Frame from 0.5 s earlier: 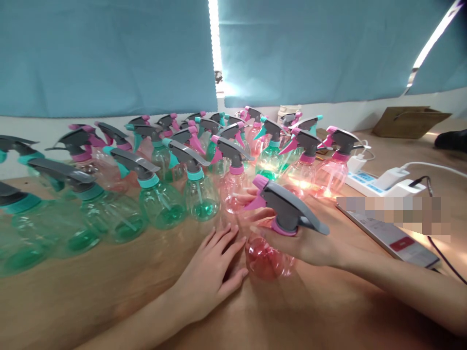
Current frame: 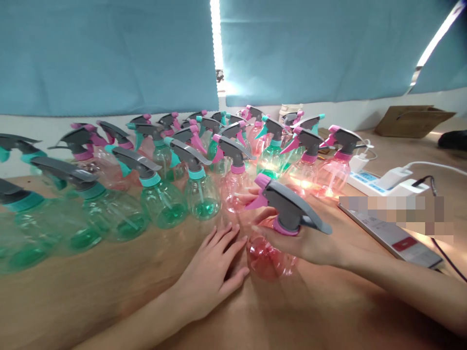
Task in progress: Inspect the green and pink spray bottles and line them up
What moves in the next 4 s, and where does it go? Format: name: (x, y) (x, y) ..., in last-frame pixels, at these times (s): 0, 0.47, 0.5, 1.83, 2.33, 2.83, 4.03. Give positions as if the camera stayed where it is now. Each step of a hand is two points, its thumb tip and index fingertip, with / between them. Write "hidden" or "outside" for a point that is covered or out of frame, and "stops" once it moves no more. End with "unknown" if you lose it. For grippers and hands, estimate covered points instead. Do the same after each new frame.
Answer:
pink spray bottle with grey head: hidden hidden hidden (286, 239) (290, 238) (293, 237) (271, 175)
left hand: (247, 270)/(247, 244) (247, 269)/(247, 243) (247, 269)/(247, 243) (247, 266)/(248, 240) (247, 267)/(246, 239) (245, 266)/(245, 240) (269, 257)/(270, 235)

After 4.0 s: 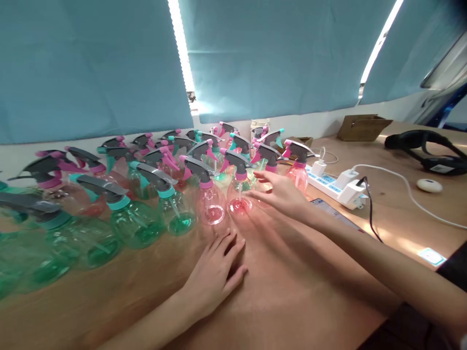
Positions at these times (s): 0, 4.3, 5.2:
pink spray bottle with grey head: (239, 189) (217, 194) (217, 194)
pink spray bottle with grey head: (268, 167) (207, 263) (202, 262)
left hand: (242, 267)/(244, 245) (211, 301)/(206, 258) (211, 302)/(206, 258)
right hand: (248, 191)/(251, 175) (207, 241)/(193, 228) (195, 255)/(192, 240)

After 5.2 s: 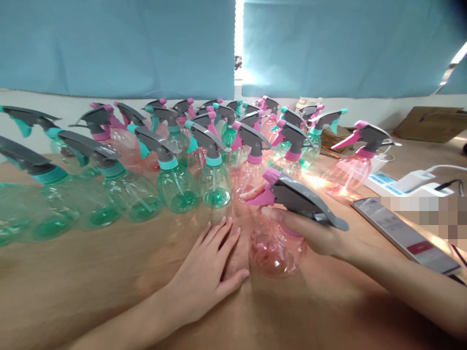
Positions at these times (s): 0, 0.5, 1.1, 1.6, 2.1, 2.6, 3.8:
right hand: (258, 222)/(249, 207) (261, 211)/(274, 217) (262, 205)/(275, 214) (260, 208)/(271, 215) (261, 207)/(273, 214) (262, 206)/(265, 208) (267, 207)/(264, 213)

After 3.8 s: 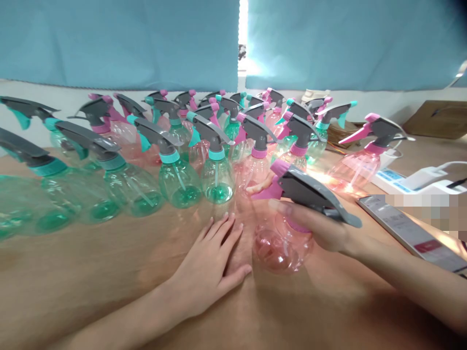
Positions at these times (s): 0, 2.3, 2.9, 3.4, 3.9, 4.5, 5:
pink spray bottle with grey head: (289, 224) (294, 225) (292, 224) (292, 225) (291, 226) (294, 233) (299, 250)
right hand: (272, 202)/(269, 208) (267, 205)/(290, 220) (264, 208)/(267, 210) (266, 208)/(276, 216) (266, 207)/(275, 216) (272, 212)/(278, 219) (271, 256)/(273, 238)

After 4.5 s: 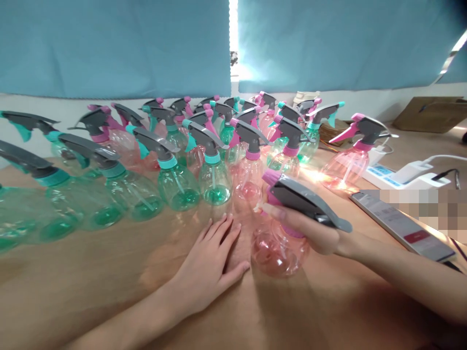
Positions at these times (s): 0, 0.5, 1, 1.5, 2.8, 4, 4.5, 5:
pink spray bottle with grey head: (284, 228) (285, 242) (305, 238) (342, 176) (319, 152) stops
pink spray bottle with grey head: (352, 155) (352, 155) (352, 155) (352, 155) (354, 150) (319, 213) (251, 247) (260, 237)
left hand: (248, 263)/(242, 227) (247, 261)/(243, 231) (259, 260)/(256, 239) (300, 250)/(299, 228) (317, 219)/(315, 205) (337, 250)/(314, 195) (265, 293)/(248, 231) (247, 292)/(240, 230)
right hand: (264, 211)/(271, 217) (260, 249)/(265, 234) (285, 253)/(292, 241) (336, 176)/(343, 170) (367, 155)/(363, 161) (338, 210)/(341, 197) (214, 284)/(216, 246) (232, 222)/(229, 221)

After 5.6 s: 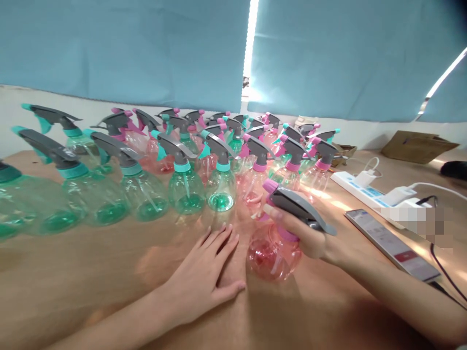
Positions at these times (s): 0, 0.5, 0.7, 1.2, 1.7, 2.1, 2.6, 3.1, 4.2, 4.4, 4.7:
pink spray bottle with grey head: (279, 236) (281, 231) (281, 230) stops
left hand: (243, 285)/(242, 238) (245, 275)/(245, 236) (246, 273)/(246, 235) (242, 271)/(244, 237) stops
right hand: (265, 212)/(267, 223) (261, 217)/(252, 207) (261, 213)/(248, 204) (262, 216)/(243, 203) (265, 214)/(245, 199) (261, 213)/(265, 219) (265, 213)/(280, 224) (265, 212)/(251, 211) (263, 218)/(277, 233) (264, 218)/(272, 231) (262, 216)/(245, 205)

